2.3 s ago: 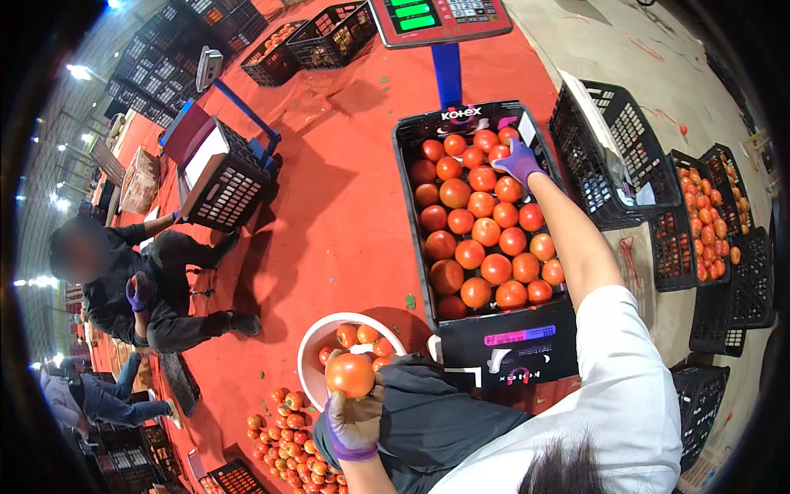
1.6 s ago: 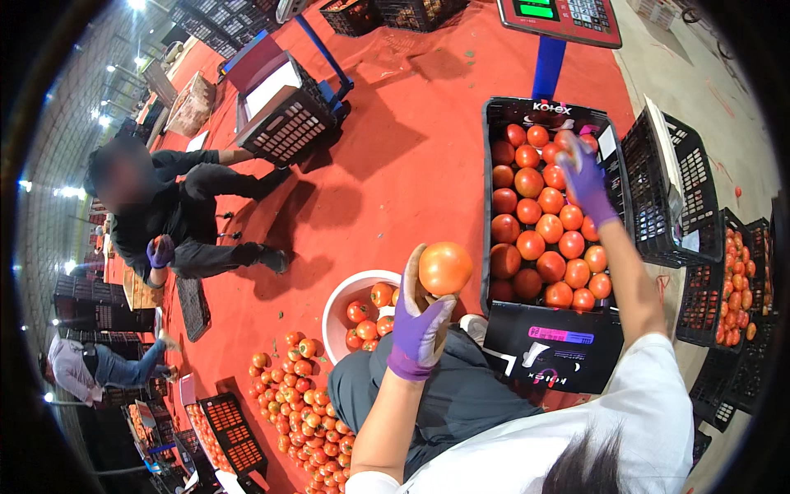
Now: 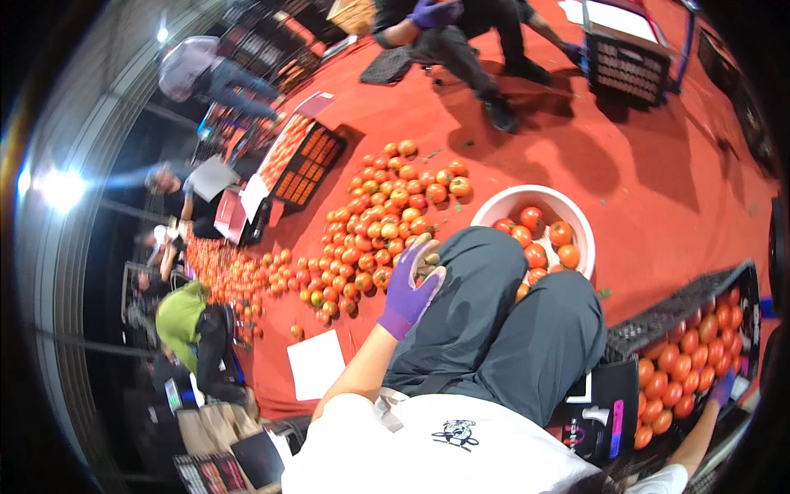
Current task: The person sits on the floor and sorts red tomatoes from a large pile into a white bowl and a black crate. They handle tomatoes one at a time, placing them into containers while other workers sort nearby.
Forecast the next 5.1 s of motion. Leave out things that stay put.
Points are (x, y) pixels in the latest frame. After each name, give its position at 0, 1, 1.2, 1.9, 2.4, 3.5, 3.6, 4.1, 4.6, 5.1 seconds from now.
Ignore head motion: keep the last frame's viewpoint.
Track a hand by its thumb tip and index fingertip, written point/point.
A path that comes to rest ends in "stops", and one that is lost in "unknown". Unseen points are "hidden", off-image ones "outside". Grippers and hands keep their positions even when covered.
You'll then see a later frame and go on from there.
red tomato: (436, 193) (446, 189) (442, 194) (520, 223) stops
large red tomato: hidden (389, 217) (389, 217) (389, 217) (394, 224) (407, 239) (410, 242) (424, 252) (410, 270) (499, 264)
large red tomato: hidden (363, 226) (363, 226) (363, 226) (363, 226) (363, 226) (362, 226) (358, 226) (353, 226) (499, 247)
left hand: (442, 273)/(430, 241) (453, 198)/(438, 181) (447, 200)/(434, 185) (406, 253)/(405, 243) (393, 222)/(392, 212) (375, 213)/(383, 214) (365, 211)/(360, 204) (370, 219)/(362, 200) (346, 228)/(367, 221) (347, 260)/(343, 257)
right hand: (729, 370)/(733, 363) (535, 244)/(546, 225) (504, 236)/(508, 219) (437, 258)/(453, 243) (424, 270)/(438, 262) (414, 220)/(404, 222) (413, 222)/(400, 225) (430, 230)/(415, 233) (394, 237)/(398, 231) (517, 267)/(510, 257)

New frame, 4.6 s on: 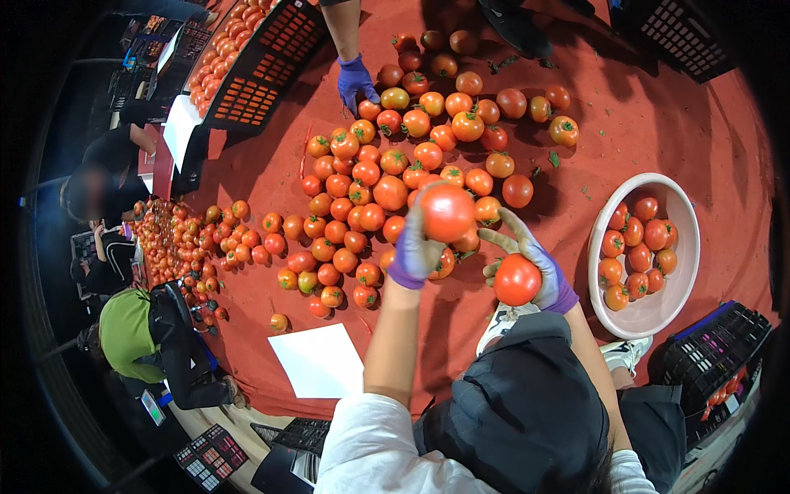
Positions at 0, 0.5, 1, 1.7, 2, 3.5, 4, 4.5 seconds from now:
large red tomato: (517, 280) (631, 286) hidden hidden hidden hidden hidden hidden
large red tomato: (446, 212) (636, 264) (628, 228) hidden hidden hidden hidden hidden
red tomato: hidden (358, 215) (339, 234) (551, 294) (521, 292) hidden hidden hidden
orange-red tomato: (294, 227) (294, 227) (294, 227) (294, 231) (311, 247) (559, 260) (745, 349) (722, 422)
left hand: (414, 206)/(440, 185) (371, 233)/(361, 225) (352, 233)/(326, 228) (293, 224)/(290, 220) (292, 248)/(313, 232) (306, 231)/(300, 231) (368, 177)/(354, 167) (724, 188)/(690, 146)
right hand: (527, 242)/(504, 215) (646, 292)/(626, 266) (540, 242)/(519, 229) (570, 264)/(549, 277) (532, 251)/(508, 272) (590, 253)/(568, 237) (710, 368)/(740, 292) (717, 415)/(725, 415)

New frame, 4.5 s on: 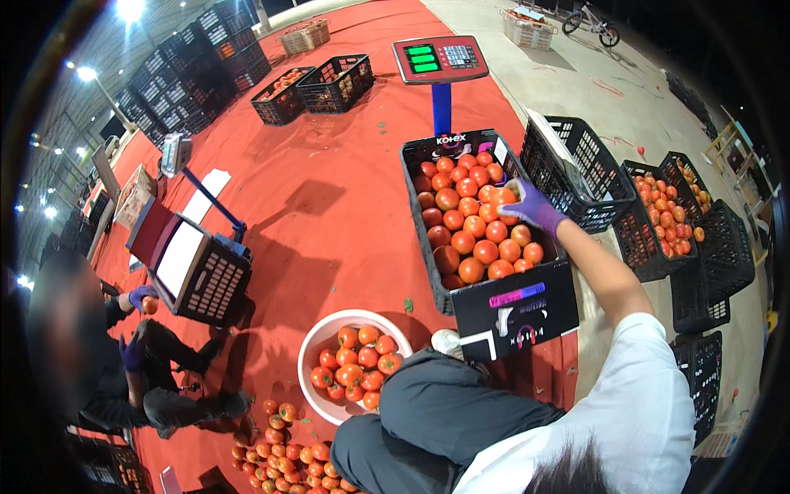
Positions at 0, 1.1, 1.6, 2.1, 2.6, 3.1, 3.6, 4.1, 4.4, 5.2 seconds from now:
orange-red tomato: (505, 201) (489, 181) (499, 181) (499, 181) (499, 181) hidden hidden hidden hidden hidden
large orange tomato: hidden (351, 300) (448, 220) (494, 194) (508, 204) (504, 203) (502, 203) (502, 203) (502, 203) hidden
orange-red tomato: hidden (372, 340) (454, 264) (454, 279) (446, 263) (367, 239) (232, 246) (231, 288) (258, 407) (342, 469)
black printed cardboard sheet: hidden hidden hidden hidden hidden hidden (573, 162) (562, 162) (565, 129) (471, 211)
left hand: (234, 440)/(237, 423) (321, 313)/(355, 296) (423, 226)/(455, 229) (423, 254)/(449, 256) (421, 250)/(444, 251) (338, 226)/(370, 221) (213, 233)/(234, 234) (207, 275)/(232, 271) (232, 410)/(254, 392) (320, 487)/(332, 451)
right hand: (501, 212)/(505, 185) (490, 184)/(486, 177) (514, 235)/(504, 216) (492, 208)/(496, 184) (509, 214)/(499, 193) (500, 215)/(499, 196) (577, 165)/(592, 168) (572, 177)/(576, 170) (587, 162)/(589, 158) (529, 243)/(519, 239)

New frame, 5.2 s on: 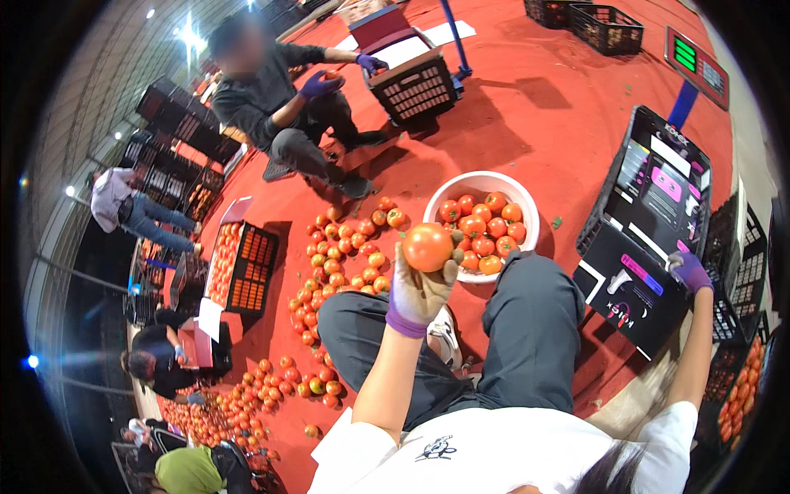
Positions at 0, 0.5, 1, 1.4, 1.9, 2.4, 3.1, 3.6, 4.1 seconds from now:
orange-red tomato: (427, 247) (546, 220) (650, 217) hidden hidden hidden hidden hidden hidden
red tomato: hidden hidden hidden hidden hidden hidden (315, 312) (350, 298) (413, 290)
left hand: (396, 243)/(435, 228) (479, 258)/(478, 227) (304, 366)/(309, 359) (378, 372)/(373, 370) (381, 313)/(371, 307) (344, 303)/(337, 301) (306, 309)/(310, 312) (349, 314)/(352, 313) (349, 395)/(348, 399)
right hand: (673, 266)/(670, 256) (537, 241)/(549, 194) (639, 222)/(642, 202) (674, 180)/(678, 159) (440, 268)/(437, 256) (402, 312)/(393, 294) (414, 289)/(413, 280) (345, 296)/(349, 291) (409, 276)/(407, 286)

